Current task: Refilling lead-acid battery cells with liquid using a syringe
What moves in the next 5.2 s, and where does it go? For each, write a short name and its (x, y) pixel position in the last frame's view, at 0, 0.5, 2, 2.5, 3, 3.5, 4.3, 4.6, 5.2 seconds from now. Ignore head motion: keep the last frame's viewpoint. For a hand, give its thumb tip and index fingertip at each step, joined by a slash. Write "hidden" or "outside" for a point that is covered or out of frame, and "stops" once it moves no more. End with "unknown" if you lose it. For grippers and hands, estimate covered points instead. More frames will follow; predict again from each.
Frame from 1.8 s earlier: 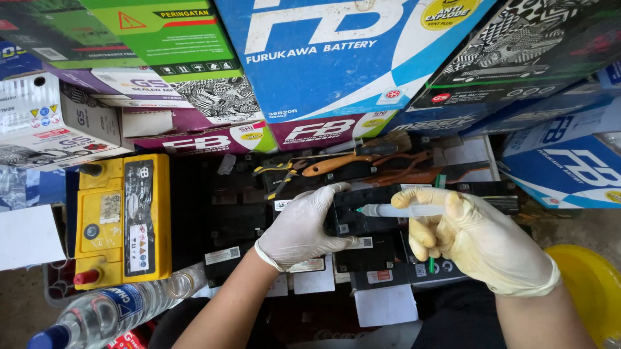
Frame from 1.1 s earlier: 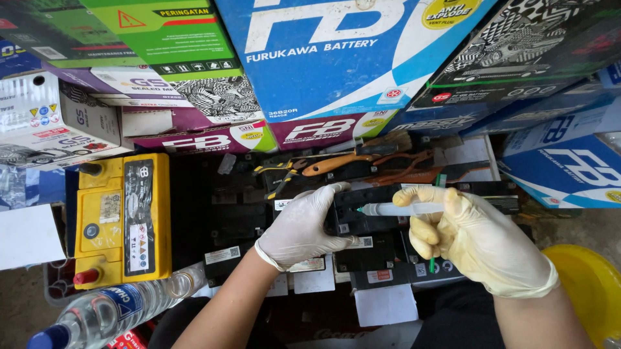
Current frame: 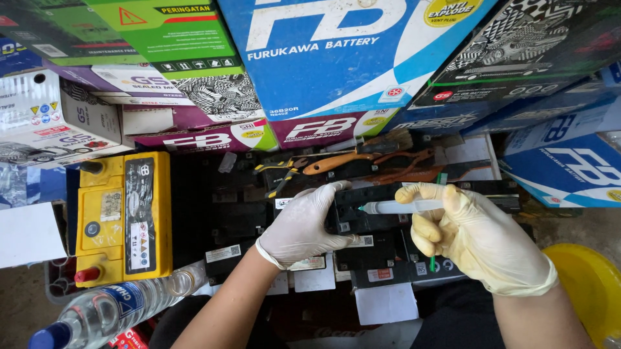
right hand: (452, 187)/(399, 199) (446, 188)/(400, 202) (447, 188)/(400, 201) (443, 192)/(401, 203) (439, 195)/(404, 200) (440, 194)/(408, 193) (432, 199)/(401, 201) (436, 201)/(395, 205) (436, 194)/(400, 196)

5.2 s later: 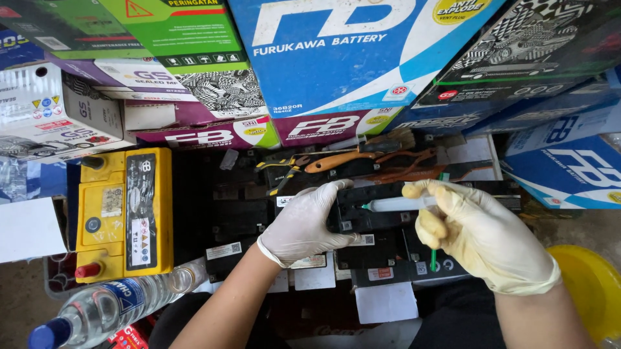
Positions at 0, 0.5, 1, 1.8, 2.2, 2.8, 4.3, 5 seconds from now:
clear plastic syringe with green needle hub: (400, 204) (400, 202) (404, 203) (518, 187) outside (597, 321) (552, 301) (548, 297)
left hand: (353, 240)/(349, 185) (352, 240)/(349, 185) (352, 240)/(348, 185) (366, 242)/(343, 165) (517, 332)/(554, 289) (567, 339)/(572, 336) (544, 302)/(526, 303) (558, 302)/(536, 302)
right hand: (440, 192)/(404, 195) (440, 184)/(405, 192) (427, 211)/(401, 189) (536, 231)/(541, 190) (592, 299)/(617, 276) (563, 336)/(592, 310) (538, 312)/(539, 296) (527, 303)/(527, 286)

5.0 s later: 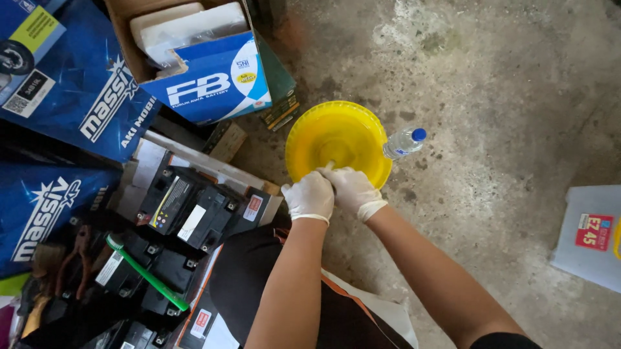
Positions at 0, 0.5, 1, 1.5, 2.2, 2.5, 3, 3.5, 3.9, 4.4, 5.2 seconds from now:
left hand: (321, 181)/(322, 188) (325, 181)/(323, 191) (331, 177)/(325, 191) (328, 181)/(324, 194) (326, 183)/(322, 198) (324, 187)/(320, 204) (323, 194)/(318, 212) (325, 196)/(320, 213) (326, 197)/(321, 214) (330, 193)/(327, 209) (323, 197)/(320, 214)
right hand: (325, 190)/(317, 172) (328, 184)/(325, 169) (329, 186)/(325, 168) (329, 186)/(325, 172) (324, 186)/(324, 170) (325, 188)/(323, 172) (326, 186)/(323, 173) (327, 186)/(325, 174) (329, 186)/(326, 175) (330, 185)/(331, 164) (325, 187)/(338, 163)

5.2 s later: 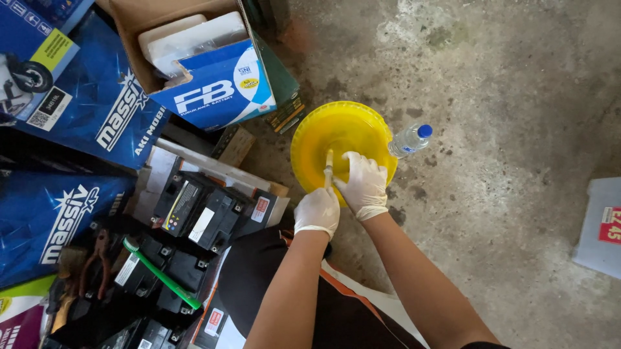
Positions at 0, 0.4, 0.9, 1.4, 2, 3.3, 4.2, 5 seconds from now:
clear plastic syringe with green needle hub: (328, 171) (328, 171) (332, 168) (331, 168) (330, 170) (329, 170) (331, 174) outside
left hand: (330, 190)/(327, 208) (331, 191)/(328, 208) (333, 189)/(330, 208) (333, 191)/(329, 208) (333, 192)/(327, 210) (332, 193)/(328, 210) (315, 212)/(312, 199) outside
right hand: (333, 181)/(347, 157) (332, 180)/(347, 161) (336, 180)/(342, 167) (335, 180)/(342, 169) (334, 181)/(342, 170) (335, 183)/(344, 175) (340, 191)/(336, 177) outside

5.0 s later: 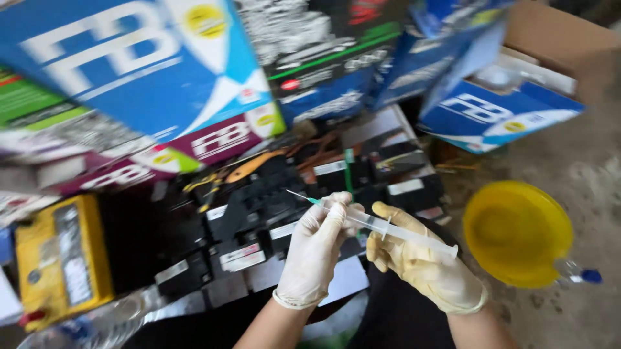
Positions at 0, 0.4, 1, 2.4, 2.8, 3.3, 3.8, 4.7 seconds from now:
clear plastic syringe with green needle hub: (374, 223) (302, 222) (298, 223) (272, 208) (276, 206) (278, 205) (282, 209) (274, 213)
left hand: (339, 209)/(351, 200) (264, 207)/(285, 196) (202, 202)/(212, 189) (264, 235)/(247, 182) (265, 234)/(250, 183) stops
right hand: (403, 272)/(378, 209) (353, 230)/(288, 207) (355, 239)/(304, 209) (296, 198)/(282, 193) (306, 192)/(282, 191) (318, 189)/(284, 198) (326, 197)/(289, 203) (309, 207)/(281, 209)

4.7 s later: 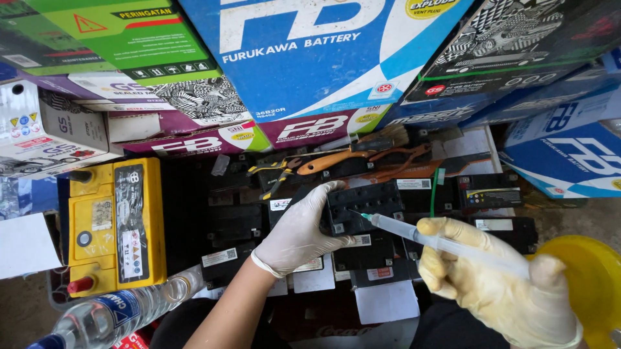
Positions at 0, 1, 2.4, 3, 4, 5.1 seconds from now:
clear plastic syringe with green needle hub: (435, 241) (435, 233) (434, 232) (434, 235) (456, 240) (437, 233)
right hand: (542, 259)/(420, 232) (538, 231)/(430, 221) (538, 227)/(430, 221) (537, 237)/(428, 226) (579, 250)/(446, 231) (546, 236)/(424, 222)

